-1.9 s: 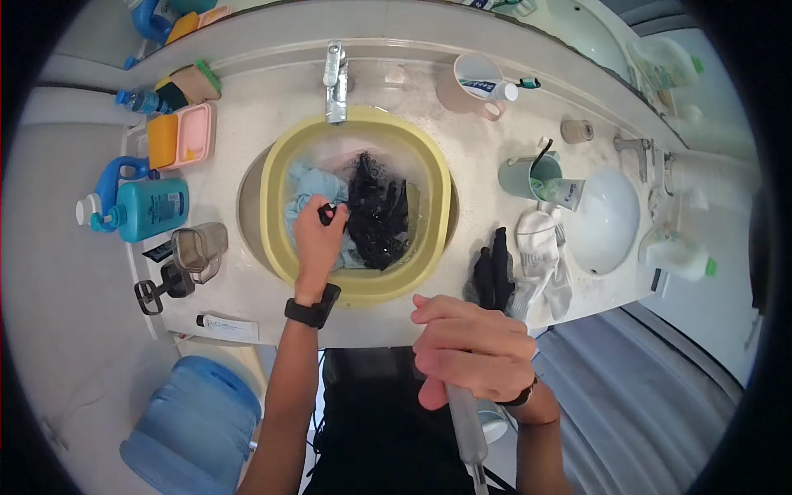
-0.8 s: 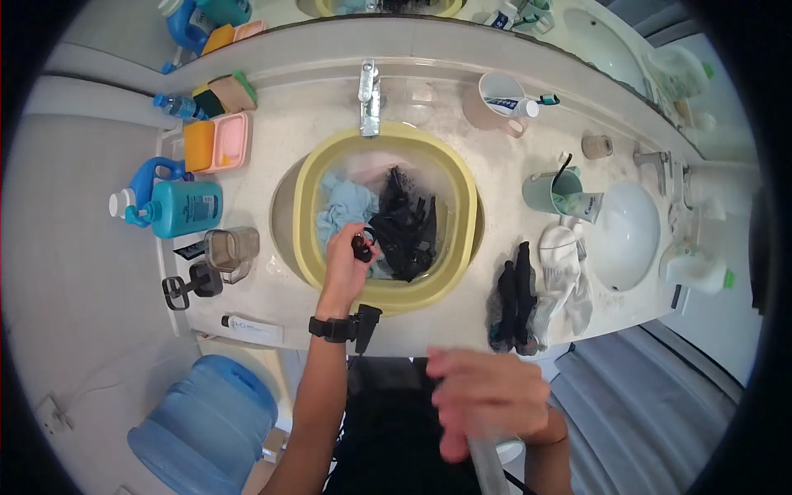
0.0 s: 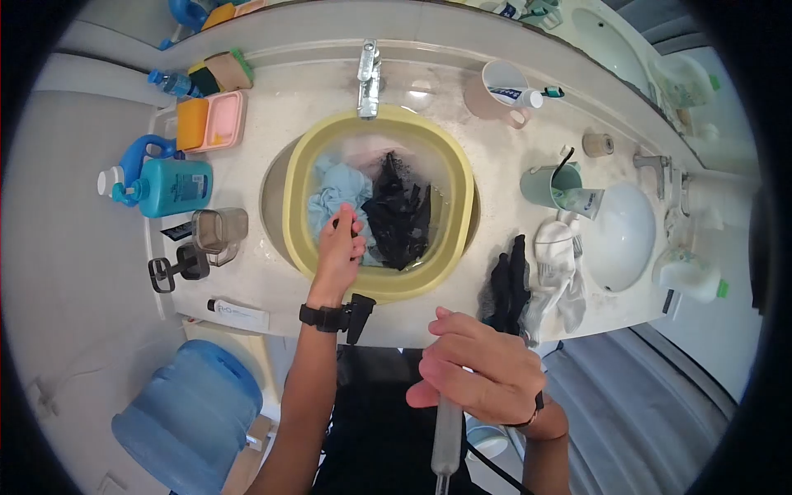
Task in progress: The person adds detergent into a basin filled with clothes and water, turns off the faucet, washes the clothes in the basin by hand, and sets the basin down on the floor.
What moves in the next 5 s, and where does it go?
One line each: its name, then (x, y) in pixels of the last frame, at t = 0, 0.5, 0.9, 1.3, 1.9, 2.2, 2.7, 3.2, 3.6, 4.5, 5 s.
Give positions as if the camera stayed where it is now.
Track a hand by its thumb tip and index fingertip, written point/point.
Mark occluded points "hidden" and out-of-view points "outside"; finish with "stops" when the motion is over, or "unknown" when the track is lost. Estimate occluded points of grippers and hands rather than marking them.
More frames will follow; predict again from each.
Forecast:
gray-handled cleaning brush: (447, 445) (435, 461) (432, 449) (447, 438) (421, 446) (407, 488) (413, 477) (435, 476) (417, 476) (469, 447) (425, 487)
light blue garment: (338, 198) (338, 198) (338, 198) (338, 198) (357, 219) (357, 233) (367, 231) (389, 235) (380, 240) (406, 222) (400, 221)
small black fabric band: (345, 228) (376, 217) (401, 208) (427, 200) (427, 200) (427, 200) hidden hidden hidden hidden hidden
left hand: (345, 203)/(354, 220) (342, 203)/(354, 231) (389, 202)/(396, 201) (368, 228)/(355, 185) (371, 230)/(352, 223) (346, 209)/(361, 214) (344, 220)/(323, 223) (391, 245)/(355, 212) (362, 222)/(373, 223) (393, 244)/(373, 218) (373, 237)/(349, 217)
right hand: (406, 396)/(421, 369) (398, 395)/(405, 369) (394, 388)/(405, 357) (405, 382)/(420, 345) (384, 394)/(390, 367) (366, 425)/(370, 406) (378, 411)/(379, 387) (395, 404)/(416, 380) (376, 406)/(387, 385) (411, 383)/(439, 359) (383, 475)/(358, 462)

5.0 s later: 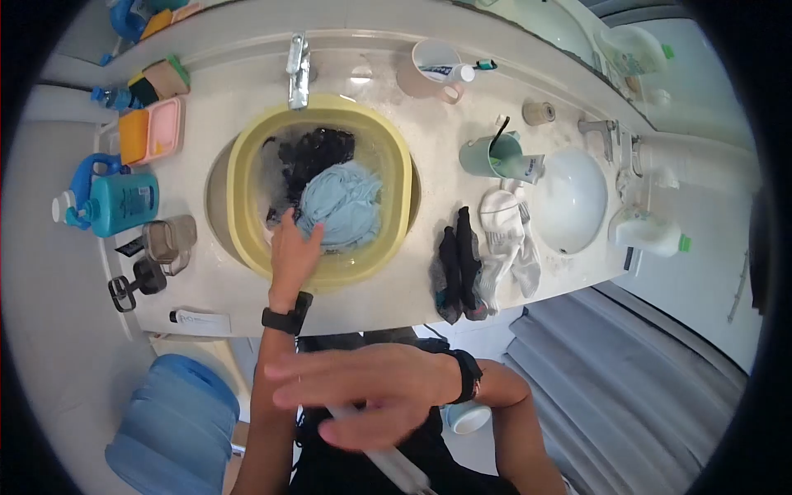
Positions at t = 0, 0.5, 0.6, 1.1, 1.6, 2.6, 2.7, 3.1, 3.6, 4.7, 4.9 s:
gray-handled cleaning brush: (394, 463) outside (384, 492) (432, 473) (399, 479) (406, 284) (404, 295) (409, 304) (426, 360) (411, 458) outside
pale pink garment: (275, 230) (287, 235) (288, 235) (291, 241) (294, 242) (282, 172) (284, 172) (292, 192) (291, 226) (292, 240) (292, 240)
left hand: (317, 226)/(292, 209) (301, 226)/(267, 211) (303, 229)/(264, 209) (319, 248)/(288, 230) (316, 246)/(295, 236) (301, 211)/(288, 185) (302, 203)/(288, 174) (313, 208)/(293, 207) (296, 229)/(281, 227) (306, 213)/(284, 196) (309, 216)/(297, 214)
right hand: (351, 455)/(321, 445) (328, 447)/(317, 453) (321, 433)/(304, 429) (369, 406)/(410, 401) (330, 424)/(359, 385) (409, 309)/(409, 283) (420, 312)/(418, 288) (435, 318)/(425, 295) (466, 341)/(443, 321) (408, 445)/(392, 413) (400, 469)/(371, 442)

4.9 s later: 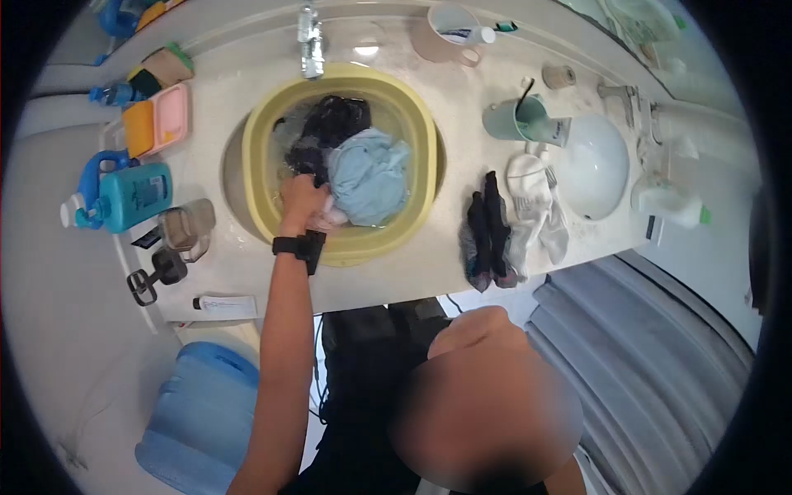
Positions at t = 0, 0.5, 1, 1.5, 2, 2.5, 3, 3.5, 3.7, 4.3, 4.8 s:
gray-handled cleaning brush: (432, 488) (350, 366) (299, 351) (313, 335) (446, 407) (406, 422) (409, 400) (430, 389) (418, 396) (417, 418) (406, 458)
black garment: (325, 132) (298, 140) (309, 145) (311, 135) (327, 125) (339, 129) (334, 122) (345, 128) (337, 122) (295, 147) (295, 147)
pale pink garment: (329, 217) (329, 217) (329, 217) (329, 217) (329, 217) (329, 217) (329, 217) (329, 217) (329, 217) (322, 192) (325, 208)
left hand: (330, 189)/(317, 187) (296, 149)/(304, 157) (301, 167)/(294, 163) (337, 167)/(299, 132) (351, 139)/(322, 126) (312, 154)/(311, 131) (367, 140)/(316, 118) (333, 143)/(323, 134) (313, 148)/(316, 137) (339, 195)/(273, 170) (326, 197)/(278, 175)
right hand: (452, 453)/(421, 426) (382, 422)/(388, 421) (359, 422)/(326, 409) (357, 403)/(368, 406) (394, 359)/(416, 356) (356, 382)/(368, 373) (369, 355)/(368, 349) (386, 346)/(388, 339) (375, 351)/(372, 346) (365, 384)/(370, 377) (365, 421)/(379, 421)

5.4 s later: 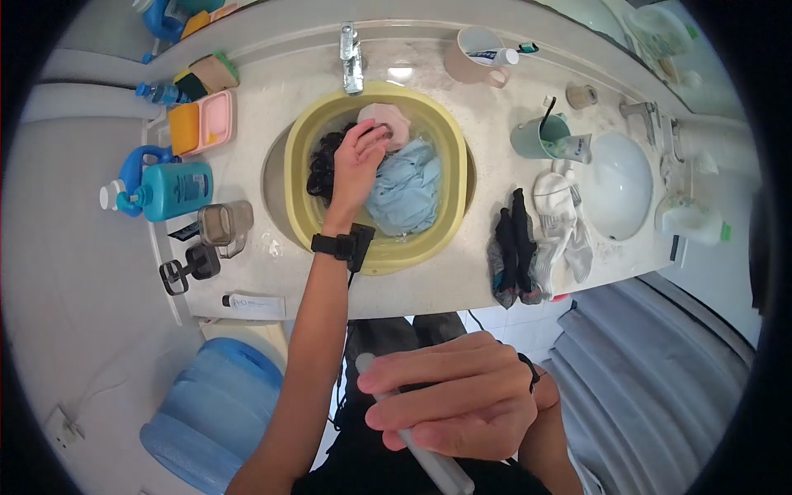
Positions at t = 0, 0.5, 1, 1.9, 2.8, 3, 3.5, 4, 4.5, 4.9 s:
gray-handled cleaning brush: (437, 465) (445, 451) (448, 483) (488, 435) (543, 382) (484, 386) (441, 450) (430, 432) (405, 476) (406, 467)
black garment: (327, 167) (355, 157) (356, 196) (341, 183) (345, 193) (342, 190) (340, 190) (355, 198) (356, 204) (364, 203)
pale pink garment: (385, 125) (333, 135) stops
left hand: (381, 147)/(372, 123) (372, 198)/(344, 153) (360, 192)/(344, 191) (359, 205)/(336, 185) (361, 214)/(338, 192) (360, 216)/(334, 192) (366, 223)/(332, 181) (362, 213)/(349, 195) (359, 208)/(344, 198) (374, 215)/(356, 196)
right hand: (410, 423)/(417, 428) (395, 403)/(422, 402) (397, 434)/(428, 435) (410, 414)/(493, 387) (444, 330)/(570, 338) (408, 366)/(487, 352) (385, 419)/(436, 398) (378, 426)/(414, 392) (373, 441)/(360, 425) (384, 437)/(361, 420)

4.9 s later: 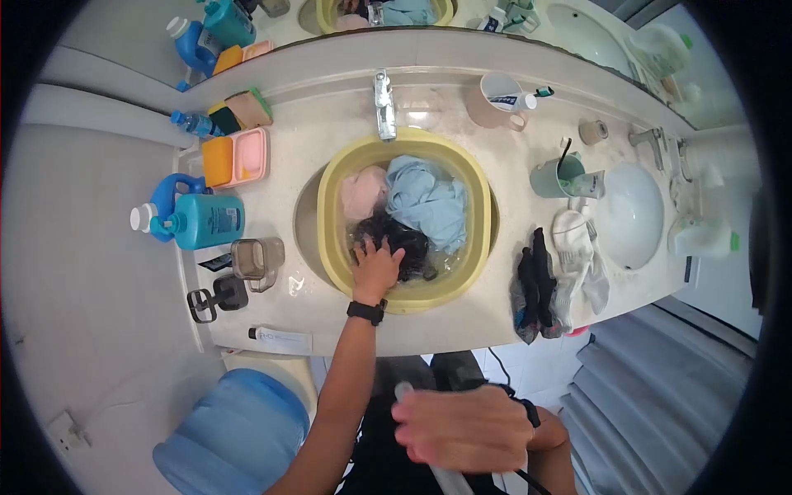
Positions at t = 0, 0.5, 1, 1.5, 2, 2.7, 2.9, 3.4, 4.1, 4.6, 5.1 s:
gray-handled cleaning brush: (450, 480) (456, 488) (441, 466) (449, 483) (484, 445) (488, 414) (480, 409) (489, 439) (465, 446) (459, 445) (458, 439)
black garment: (396, 245) (407, 253) (416, 251) (420, 243) stops
pale pink garment: (364, 192) (364, 192) (364, 192) (367, 198) (369, 224) (370, 238) (368, 231) (368, 238) (371, 235) (374, 248) (370, 231)
left hand: (402, 256)/(384, 237) (419, 269)/(395, 254) (401, 249)/(395, 243) (363, 221)/(358, 190) (377, 245)/(360, 227) (367, 237)/(354, 224) (369, 247)/(359, 223) (382, 254)/(368, 243) (382, 256)/(373, 228) (369, 250)/(365, 230) (389, 256)/(371, 219)
right hand: (428, 455)/(411, 439) (439, 450)/(416, 436) (424, 450)/(404, 437) (430, 450)/(419, 435) (423, 437)/(493, 416) (430, 391)/(494, 377) (425, 393)/(488, 378) (428, 431)/(487, 415) (404, 439)/(456, 418) (406, 443)/(450, 416) (405, 429)/(444, 407)

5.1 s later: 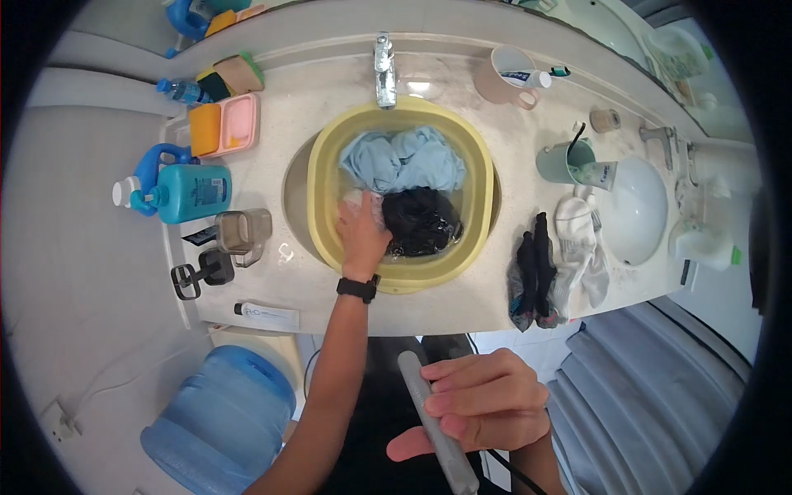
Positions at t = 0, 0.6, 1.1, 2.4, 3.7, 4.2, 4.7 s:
gray-handled cleaning brush: (449, 453) (452, 458) (462, 451) (498, 427) (476, 427) (474, 449) (498, 457)
pale pink garment: (363, 207) (374, 222) (399, 221) (363, 215) (360, 211) (366, 217) (367, 219)
left hand: (383, 232)/(365, 192) (383, 222)/(371, 212) (416, 225)/(389, 202) (375, 210)/(369, 205) (372, 233)/(368, 220) (384, 229)/(369, 219) (354, 210)/(359, 219)
right hand: (393, 436)/(437, 419) (397, 441)/(438, 424) (400, 441)/(455, 423) (432, 413)/(497, 392) (411, 418)/(475, 401) (418, 431)/(469, 417) (432, 443)/(492, 424)

